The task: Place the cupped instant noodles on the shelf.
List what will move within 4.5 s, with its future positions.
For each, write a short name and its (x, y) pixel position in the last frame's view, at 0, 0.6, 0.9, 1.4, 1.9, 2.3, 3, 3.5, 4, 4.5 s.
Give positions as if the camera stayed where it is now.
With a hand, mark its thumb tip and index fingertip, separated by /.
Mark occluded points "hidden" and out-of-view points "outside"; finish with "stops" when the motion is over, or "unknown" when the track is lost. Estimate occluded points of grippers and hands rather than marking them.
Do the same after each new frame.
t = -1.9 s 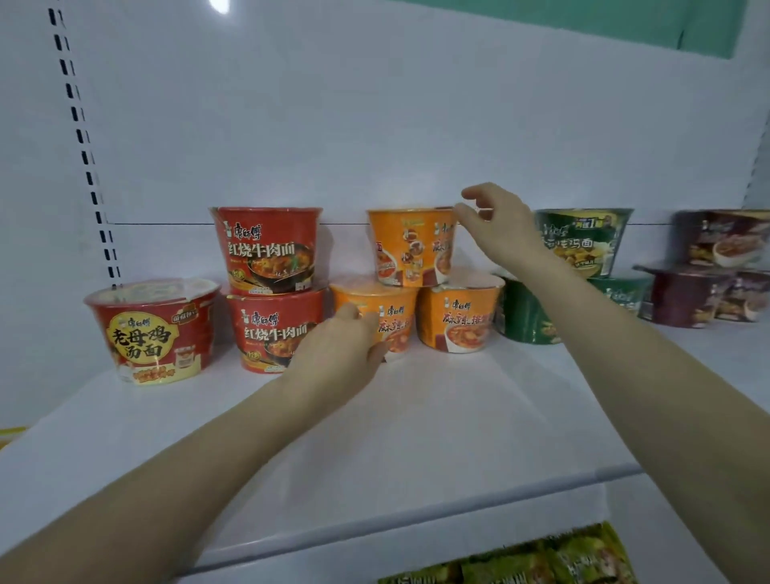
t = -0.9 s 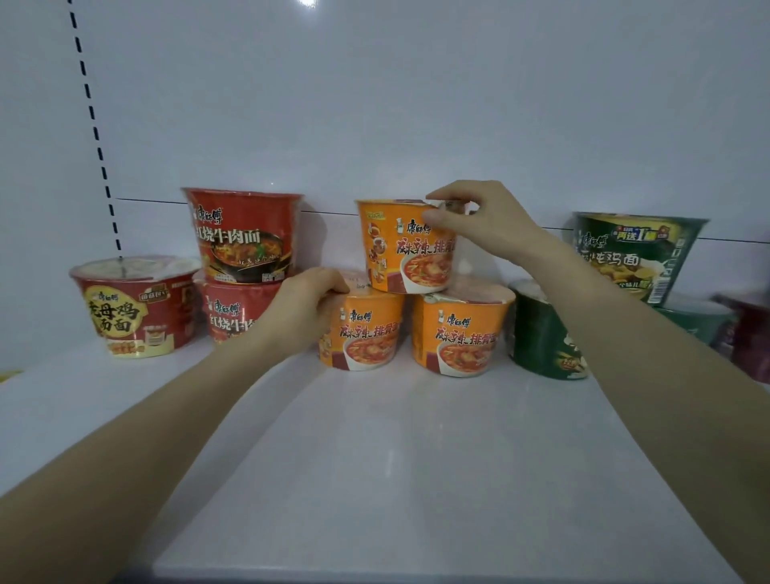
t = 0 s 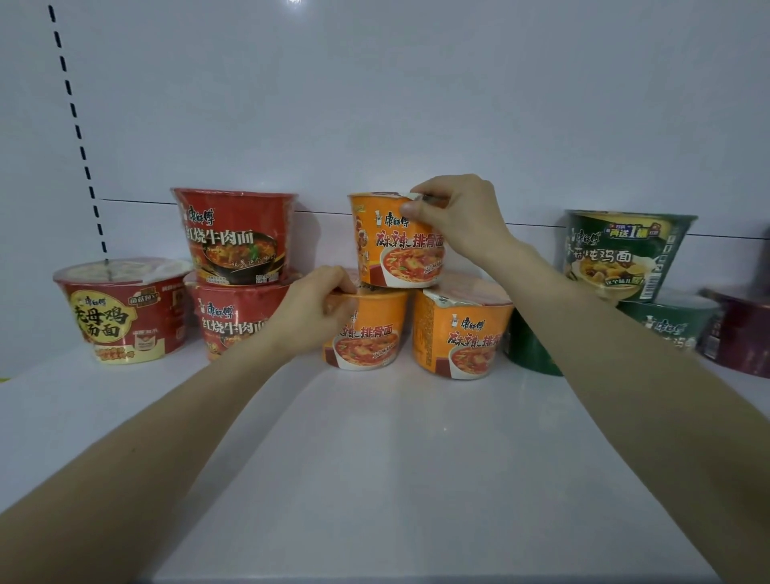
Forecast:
orange noodle cup: (399, 240) (391, 220) (394, 232) (392, 227) (394, 225) (389, 225) (388, 223) (392, 226) (411, 221) (409, 232)
left hand: (353, 298)/(351, 294) (411, 242)/(368, 212) (412, 246)/(368, 214) (408, 243)/(363, 210) (408, 241)/(360, 206) (406, 242)/(358, 207) (405, 241)/(357, 206) (410, 242)/(361, 205) (422, 242)/(382, 209) (457, 436)/(435, 400)
right hand: (403, 198)/(409, 183) (486, 214)/(472, 197) (474, 312)/(460, 295) (463, 298)/(455, 292) (463, 311)/(438, 282) (467, 317)/(440, 285) (460, 315)/(439, 283) (464, 317)/(442, 286) (442, 186)/(449, 146) (436, 205)/(446, 179)

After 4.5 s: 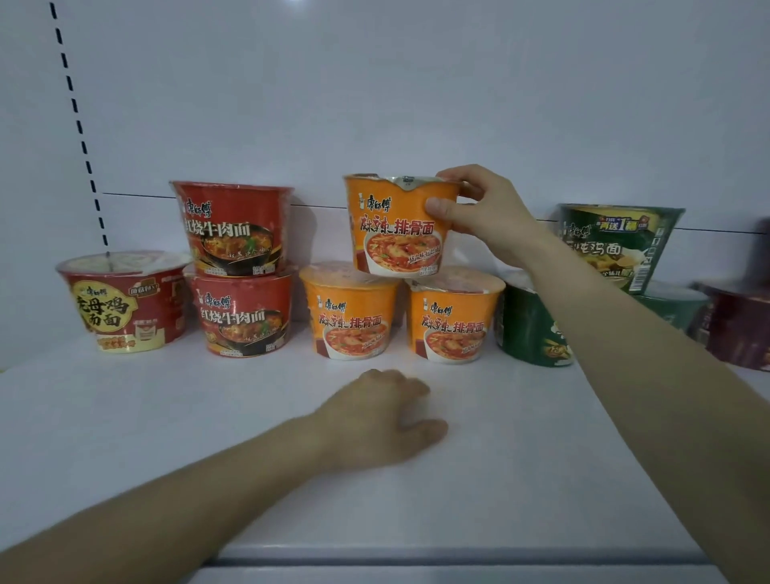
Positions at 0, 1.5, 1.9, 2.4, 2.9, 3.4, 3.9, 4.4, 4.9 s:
green noodle cup: (615, 246) (615, 246) (615, 246) (615, 246) (621, 250) (631, 229) (625, 222) (625, 232) (629, 219)
green noodle cup: (537, 323) (537, 323) (537, 323) (537, 323) (537, 323) (567, 324) (584, 325) (645, 329) (645, 329)
green noodle cup: (671, 309) (671, 309) (671, 309) (671, 309) (671, 309) (671, 309) (671, 309) (671, 309) (679, 325)
left hand: (446, 421)/(426, 388) (513, 444)/(501, 412) outside/(743, 579) outside (663, 353)/(630, 337) (588, 294)/(581, 282) (589, 306)/(573, 288) (671, 283)/(567, 237) (700, 227)/(619, 215)
right hand: (428, 198)/(438, 173) (505, 231)/(496, 225) (710, 345)/(687, 334) outside (646, 223)/(657, 181) (685, 204)/(677, 189) (681, 203)/(673, 192) (694, 205)/(689, 188) (691, 296)/(668, 279)

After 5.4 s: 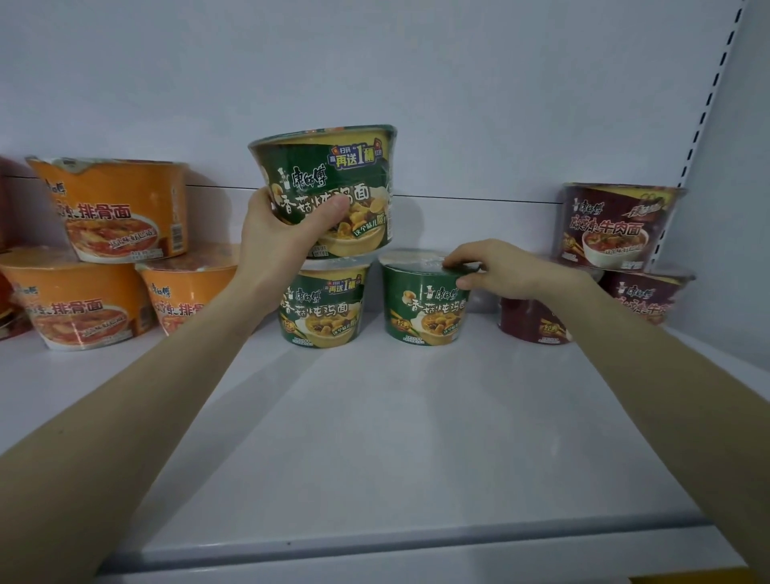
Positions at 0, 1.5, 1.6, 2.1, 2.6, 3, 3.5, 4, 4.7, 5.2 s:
green noodle cup: (328, 193) (333, 190) (340, 194) (372, 200) (373, 219) (373, 219) (371, 219) (364, 219) stops
left hand: (345, 197)/(309, 184) (359, 199)/(317, 185) (365, 198)/(320, 187) (384, 218)/(329, 191) (417, 439)/(396, 400) (434, 448)/(398, 401) (419, 439)/(398, 401) (428, 438)/(389, 414) (693, 469)/(640, 431) (643, 334)/(609, 319)
right hand: (458, 282)/(443, 265) (432, 271)/(425, 248) (433, 203)/(430, 179) (391, 165)/(406, 141) (389, 195)/(399, 172) (394, 200)/(411, 175) (391, 196)/(414, 172) (440, 188)/(452, 198) (698, 284)/(683, 281) (662, 198)/(703, 158)

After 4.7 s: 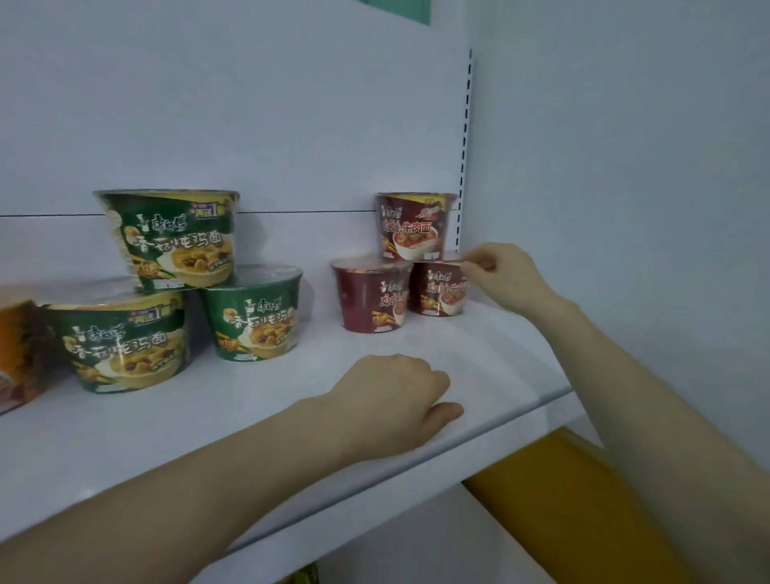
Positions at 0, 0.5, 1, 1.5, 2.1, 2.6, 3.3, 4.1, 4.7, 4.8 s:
maroon noodle cup: (414, 226) (419, 227) (419, 211) (413, 218) (399, 210) (391, 216) (386, 212) (392, 209) (400, 207) (400, 207)
maroon noodle cup: (372, 296) (372, 296) (379, 297) (385, 294) stops
maroon noodle cup: (439, 288) (439, 288) (439, 288) (439, 288) (439, 288) (454, 281) stops
left hand: (464, 396)/(438, 381) (439, 306)/(419, 300) (380, 273)/(383, 266) (388, 272)/(379, 265) (436, 222)/(382, 202) (421, 227)/(374, 202) (417, 223)/(370, 200) (423, 223)/(373, 199) (433, 222)/(382, 196) (432, 222)/(383, 196)
right hand: (464, 262)/(458, 262) (436, 201)/(460, 170) (429, 189)/(444, 179) (424, 194)/(437, 182) (462, 185)/(454, 174) (461, 257)/(456, 260) (460, 262)/(445, 259) (456, 263)/(443, 260) (448, 263)/(436, 258) (448, 263)/(435, 258)

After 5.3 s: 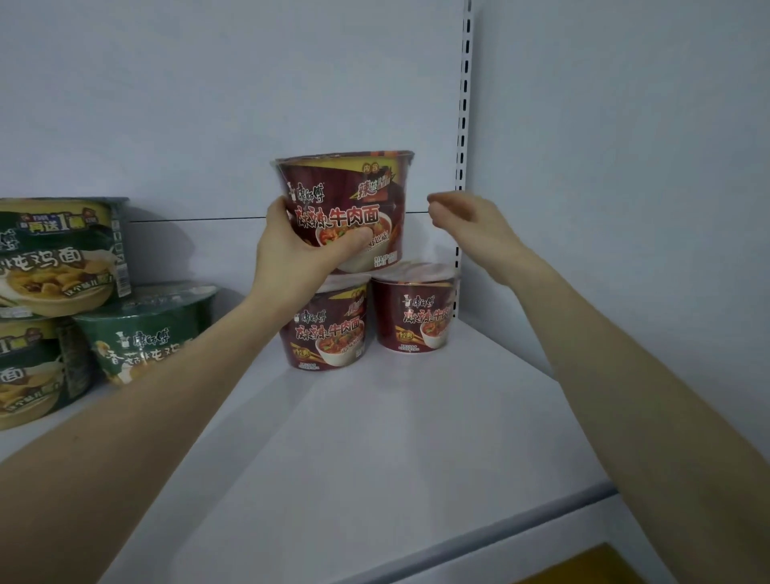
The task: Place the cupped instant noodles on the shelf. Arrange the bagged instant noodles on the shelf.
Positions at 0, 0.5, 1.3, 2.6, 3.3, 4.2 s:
maroon noodle cup: (346, 211) (353, 206) (352, 235) stops
left hand: (367, 233)/(315, 200) (397, 223)/(311, 187) (434, 438)/(441, 412) (437, 443)/(440, 417) (437, 464)/(427, 429) unknown
right hand: (428, 206)/(423, 196) (354, 170)/(403, 140) (352, 204)/(394, 179) (350, 203)/(402, 184) (396, 228)/(397, 250) outside

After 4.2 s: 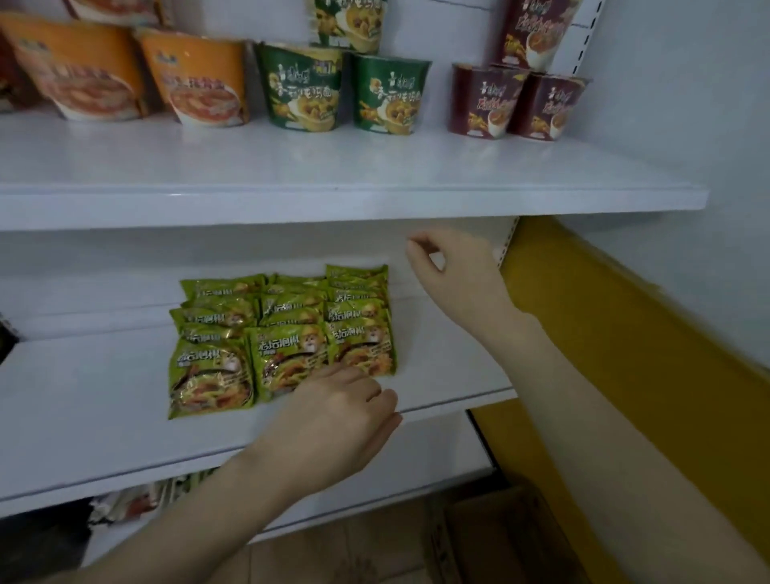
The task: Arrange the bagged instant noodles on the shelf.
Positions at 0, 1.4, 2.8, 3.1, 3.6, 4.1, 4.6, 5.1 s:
green noodle bag: (211, 374) (203, 378) (216, 363) (220, 361) (219, 359) (218, 354) (215, 361) (215, 361)
green noodle bag: (290, 356) (290, 356) (290, 356) (290, 356) (290, 356) (296, 351) (291, 337) (292, 342)
left hand: (399, 409)/(372, 416) (207, 402)/(188, 358) (179, 351)/(165, 316) (181, 301)/(203, 306) (162, 316)/(160, 306) (231, 377)/(234, 341) (277, 370)/(281, 359) (330, 376)/(322, 347)
right hand: (411, 237)/(408, 238) (223, 401)/(237, 354) (234, 394)/(246, 338) (233, 391)/(246, 338) (233, 381)/(249, 337) (290, 393)/(292, 360) (300, 356)/(291, 342) (351, 357)/(383, 323)

